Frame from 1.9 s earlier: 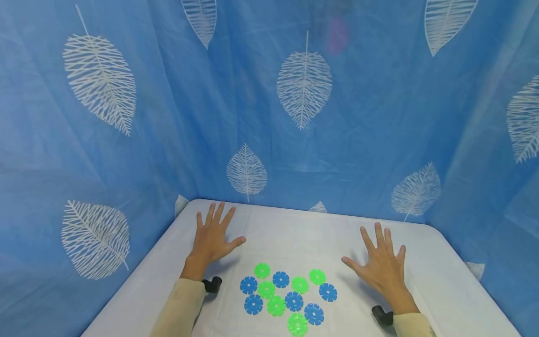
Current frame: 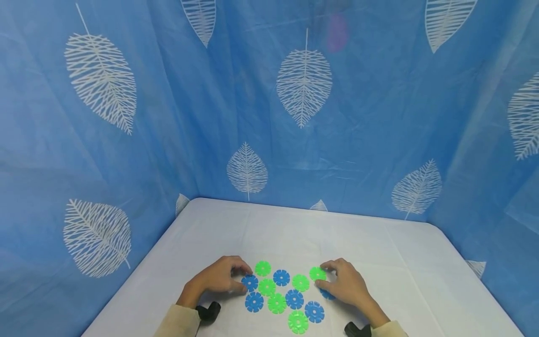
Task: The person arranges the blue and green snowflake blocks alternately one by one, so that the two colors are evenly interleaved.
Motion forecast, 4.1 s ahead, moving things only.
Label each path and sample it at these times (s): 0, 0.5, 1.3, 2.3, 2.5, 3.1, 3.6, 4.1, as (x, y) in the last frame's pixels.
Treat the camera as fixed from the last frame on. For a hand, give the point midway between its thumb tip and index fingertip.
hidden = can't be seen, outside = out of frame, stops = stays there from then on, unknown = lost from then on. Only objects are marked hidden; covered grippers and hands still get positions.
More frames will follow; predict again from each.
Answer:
blue snowflake block: (249, 283) (249, 283) (249, 282) (251, 280) (250, 278) (245, 246) (234, 229) (231, 237)
left hand: (251, 285) (251, 286) (250, 285) (251, 283) (250, 280) (244, 247) (234, 230) (230, 237)

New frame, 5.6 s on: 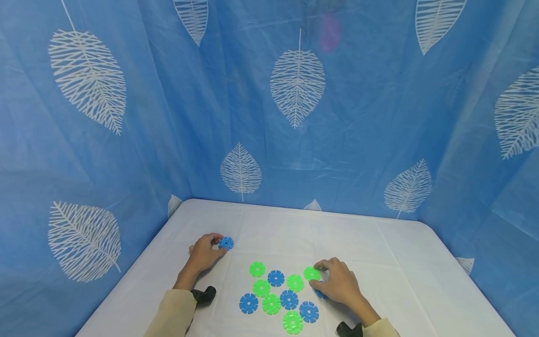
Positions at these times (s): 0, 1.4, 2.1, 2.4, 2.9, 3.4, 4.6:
green snowflake block: (312, 274) (311, 274) (309, 272) (303, 266) (290, 250) (270, 241) (242, 243)
right hand: (315, 278) (314, 277) (310, 276) (305, 269) (293, 253) (273, 244) (244, 245)

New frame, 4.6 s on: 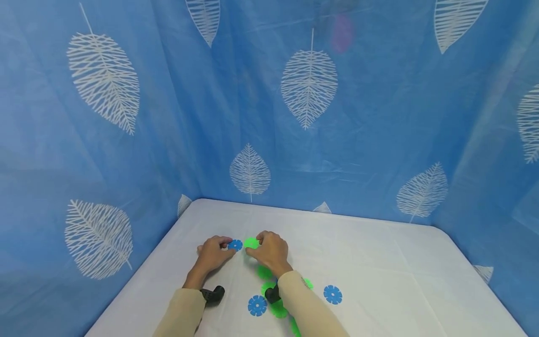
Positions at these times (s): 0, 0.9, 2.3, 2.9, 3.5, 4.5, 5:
right hand: (253, 247) (257, 250) (255, 250) (257, 243) (269, 237) (310, 257) (325, 273)

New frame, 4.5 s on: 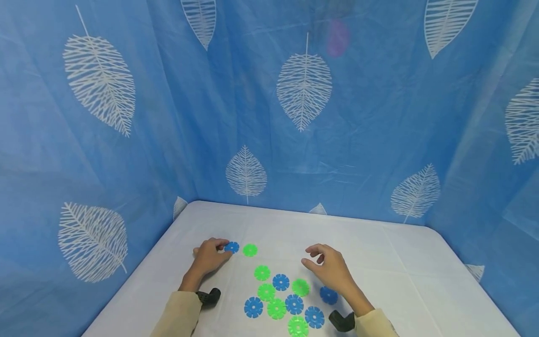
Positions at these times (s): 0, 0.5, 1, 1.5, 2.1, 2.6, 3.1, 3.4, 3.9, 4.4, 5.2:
blue snowflake block: (328, 295) (328, 295) (328, 295) (328, 293) (328, 293) (328, 294) (328, 293) (328, 293) (329, 292) (326, 287) (307, 258)
right hand: (306, 258) (321, 273) (324, 285) (325, 294) (327, 296) (328, 297) (328, 297) (328, 297) (328, 295) (326, 289) (306, 260)

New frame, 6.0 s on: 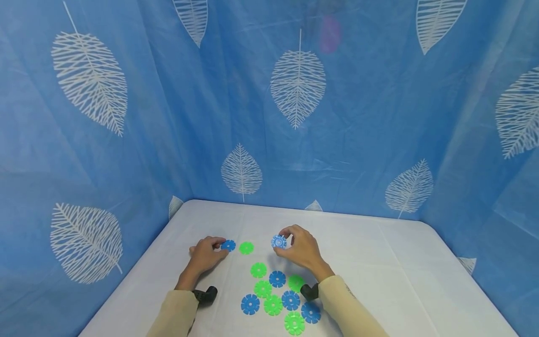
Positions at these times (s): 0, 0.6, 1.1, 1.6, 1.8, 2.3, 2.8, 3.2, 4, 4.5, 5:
blue snowflake block: (279, 242) (267, 240) (262, 244) (262, 247) stops
right hand: (279, 244) (267, 242) (262, 245) (263, 249) (262, 250) (262, 251) (261, 251) (261, 251) (266, 244) (273, 245) (285, 245)

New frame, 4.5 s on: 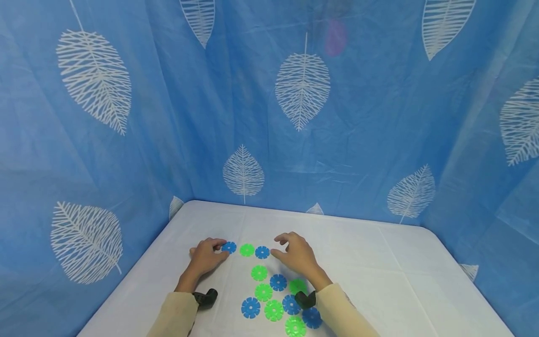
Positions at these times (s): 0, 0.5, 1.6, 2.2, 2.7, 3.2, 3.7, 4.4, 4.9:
right hand: (274, 247) (287, 248) (298, 281) (297, 288) stops

